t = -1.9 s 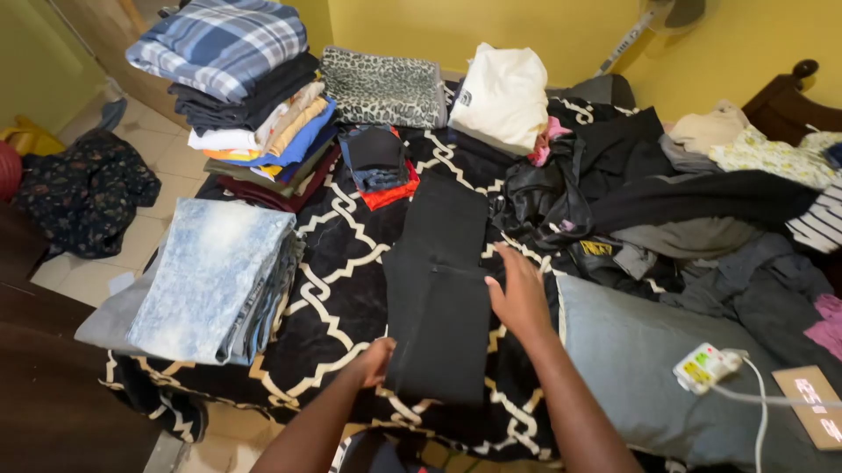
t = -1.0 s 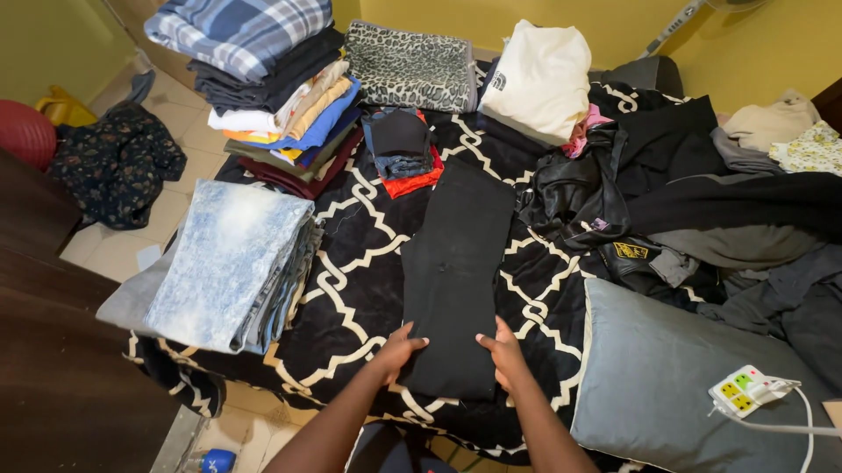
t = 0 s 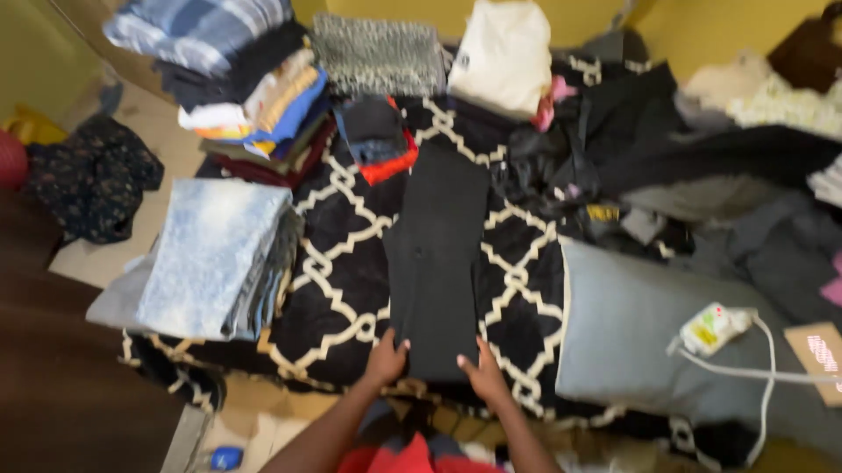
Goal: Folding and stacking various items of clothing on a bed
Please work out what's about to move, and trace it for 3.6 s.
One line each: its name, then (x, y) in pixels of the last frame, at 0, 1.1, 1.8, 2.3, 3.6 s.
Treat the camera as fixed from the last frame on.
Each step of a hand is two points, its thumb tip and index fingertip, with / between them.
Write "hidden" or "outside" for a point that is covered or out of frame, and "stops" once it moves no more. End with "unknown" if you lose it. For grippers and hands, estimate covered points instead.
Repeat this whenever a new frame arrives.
black trousers: (437, 265) (426, 301) (435, 270) (441, 270) (421, 283)
left hand: (407, 341)/(396, 333) (428, 339)/(444, 318) (386, 253)/(411, 274) (406, 285)/(398, 284) (371, 297)/(386, 315)
right hand: (460, 355)/(477, 335) (439, 422)/(420, 418) (475, 213)/(472, 209) (469, 319)/(487, 314) (455, 296)/(447, 299)

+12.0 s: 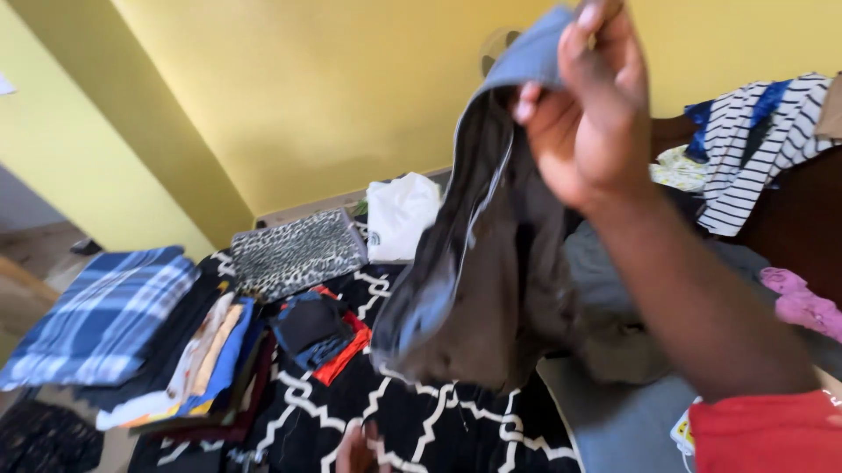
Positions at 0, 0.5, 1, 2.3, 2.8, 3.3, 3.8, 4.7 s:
gray Wrangler cargo pants: (493, 250) (448, 402) outside outside outside (435, 447) outside outside
right hand: (561, 44)/(579, 39) (502, 289)/(506, 266) (500, 375)/(496, 362) (577, 347)/(545, 338) (533, 319)/(532, 325) (497, 296)/(498, 297) (513, 375)/(518, 370) (515, 420)/(514, 436)

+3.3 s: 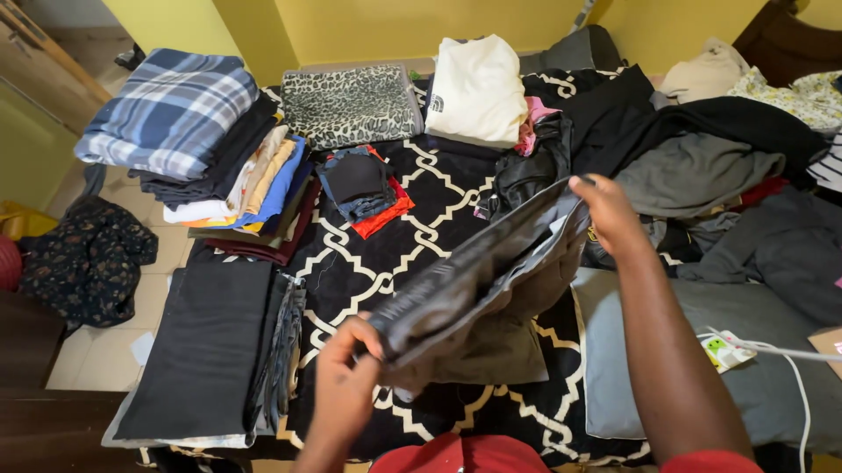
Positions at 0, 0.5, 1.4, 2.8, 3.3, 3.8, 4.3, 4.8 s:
gray Wrangler cargo pants: (480, 296) (456, 331) (425, 339) (441, 346) (450, 339) (436, 345) (464, 329) (484, 342)
left hand: (373, 363)/(377, 356) (364, 378)/(386, 370) (321, 343)/(308, 344) (322, 363)/(313, 361) (385, 339)/(383, 324) (448, 355)/(440, 325) (461, 360)/(439, 301) (463, 337)/(462, 309)
right hand: (571, 181)/(569, 184) (557, 262)/(565, 258) (550, 298)/(544, 311) (542, 309)/(566, 308) (499, 310)/(508, 316) (444, 355)/(454, 317) (505, 348)/(511, 301) (544, 327)/(563, 297)

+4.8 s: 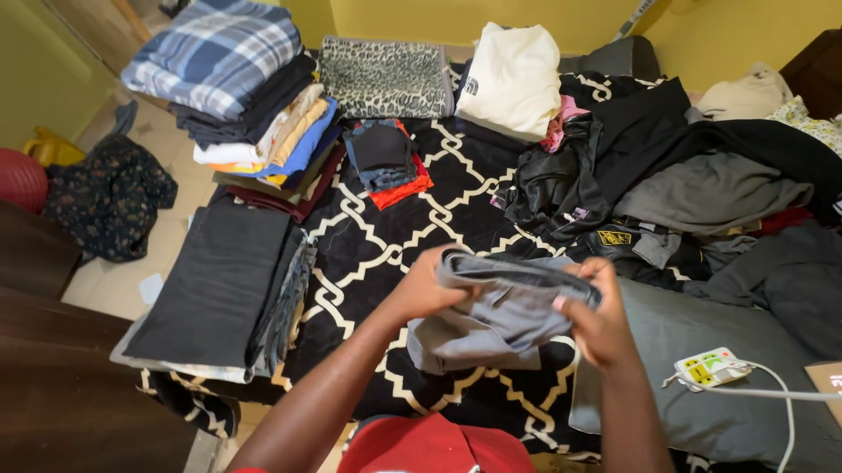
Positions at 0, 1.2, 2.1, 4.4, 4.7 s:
gray Wrangler cargo pants: (493, 309) (518, 124) (564, 87) (552, 150) (471, 247)
left hand: (474, 299)/(477, 273) (443, 256)/(450, 216) (406, 119)/(467, 108) (428, 19)/(418, 28) (404, 209)/(393, 203)
right hand: (553, 303)/(577, 277) outside outside unknown

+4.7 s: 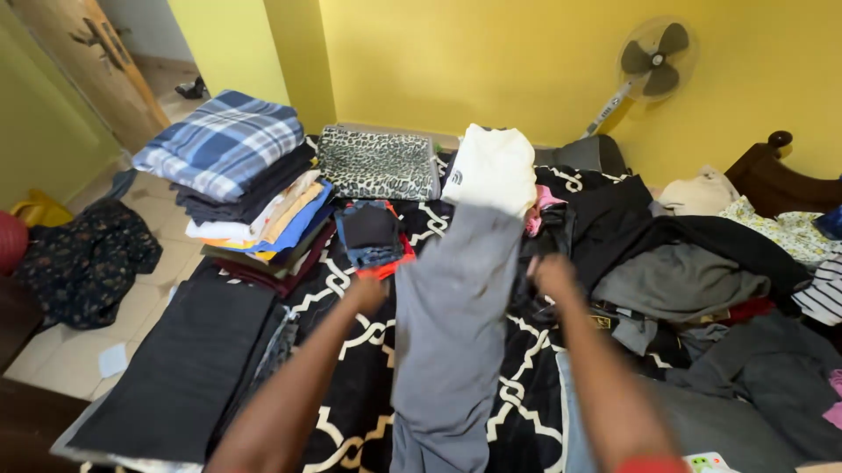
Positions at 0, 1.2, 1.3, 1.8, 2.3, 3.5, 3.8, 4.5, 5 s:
gray Wrangler cargo pants: (451, 328) (444, 385) (445, 388) (441, 412) (440, 402) (436, 407) (441, 420) (452, 446) (451, 445)
left hand: (385, 289)/(376, 282) outside outside outside outside outside outside outside outside
right hand: (534, 266)/(547, 267) outside outside outside outside outside outside outside outside

